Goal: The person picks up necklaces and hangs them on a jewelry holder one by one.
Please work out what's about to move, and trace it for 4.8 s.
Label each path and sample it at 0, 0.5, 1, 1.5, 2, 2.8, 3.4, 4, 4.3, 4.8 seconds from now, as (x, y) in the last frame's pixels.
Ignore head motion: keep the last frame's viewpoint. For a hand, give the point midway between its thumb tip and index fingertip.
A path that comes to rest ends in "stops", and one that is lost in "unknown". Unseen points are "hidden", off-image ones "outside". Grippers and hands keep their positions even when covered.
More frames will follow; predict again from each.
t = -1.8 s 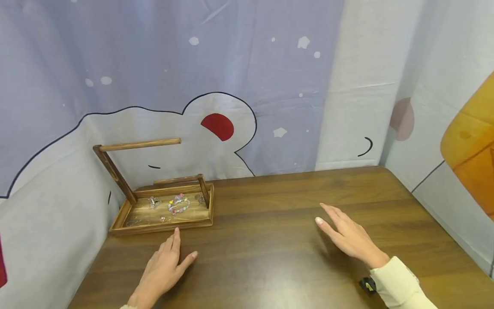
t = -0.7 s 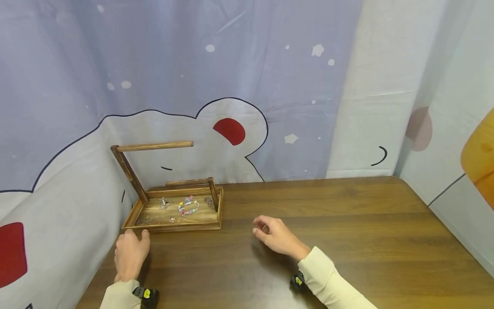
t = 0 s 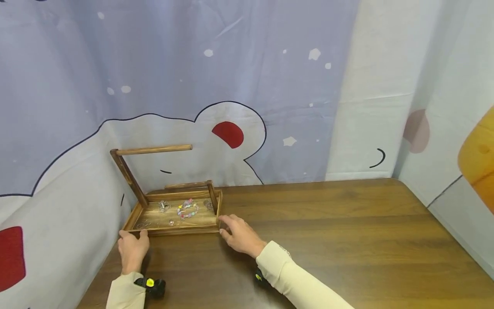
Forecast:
wooden jewelry holder with tray: (170, 207) (169, 207) (170, 206) (174, 208) (184, 211) (211, 213) (212, 211) (234, 212) stops
colorful beaded necklace: (188, 209) (188, 209) (188, 210) (193, 212) (202, 215) (227, 217) (225, 217) (245, 218) stops
thin silver chain necklace: (148, 225) (148, 225) (147, 226) (153, 229) (160, 232) (186, 234) (187, 235) (208, 237) stops
left hand: (131, 229) (132, 229) (130, 227) (135, 230) (142, 235) (166, 239) (168, 235) (190, 233) stops
right hand: (217, 223) (211, 226) (211, 228) (218, 230) (229, 232) (258, 234) (258, 234) (280, 227) stops

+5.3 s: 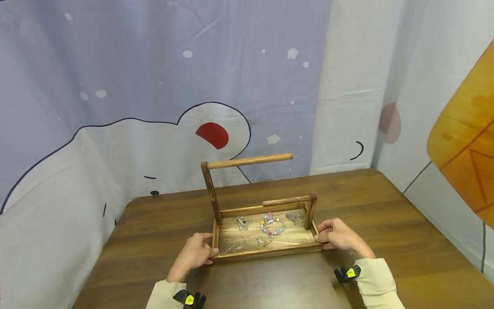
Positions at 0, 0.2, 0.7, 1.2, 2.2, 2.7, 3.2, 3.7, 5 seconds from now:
right hand: (312, 233) (312, 235) (300, 231) (276, 231) (278, 236) (279, 238) (277, 232) (276, 228) (276, 218)

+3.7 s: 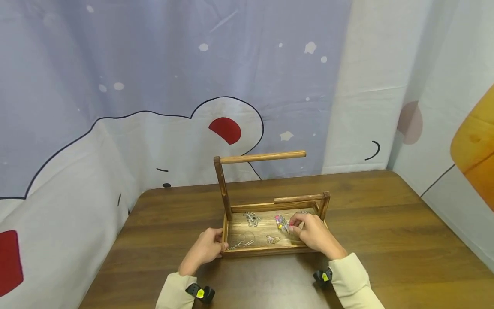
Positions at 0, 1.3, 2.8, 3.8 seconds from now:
colorful beaded necklace: (283, 223) (288, 224) (273, 198) (265, 189)
right hand: (287, 226) (287, 216) (268, 188) (262, 177)

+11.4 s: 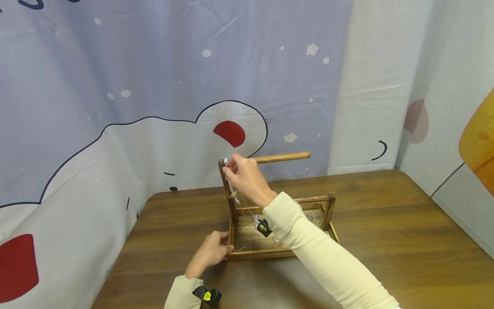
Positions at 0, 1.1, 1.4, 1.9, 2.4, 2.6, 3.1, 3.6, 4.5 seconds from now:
thin silver chain necklace: (246, 246) (246, 246) (246, 246) (246, 246) (249, 246) (252, 243) (252, 243) (252, 243) (254, 235)
right hand: (224, 169) (244, 224) (255, 229) (257, 236) (266, 237) (267, 236) (270, 239) (267, 236) (257, 219)

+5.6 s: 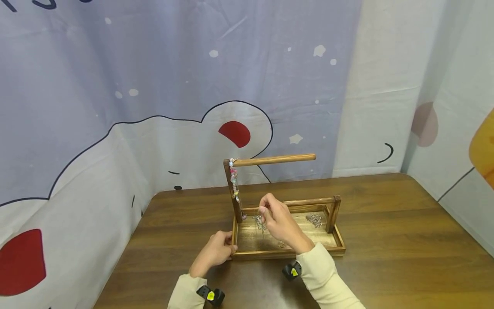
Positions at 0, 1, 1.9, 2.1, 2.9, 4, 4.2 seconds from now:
thin silver chain necklace: (261, 224) (268, 204) (284, 186) (288, 185) (306, 181) (321, 174) (320, 174)
right hand: (258, 208) (261, 188) (279, 165) (283, 164) (304, 162) (321, 153) (319, 153)

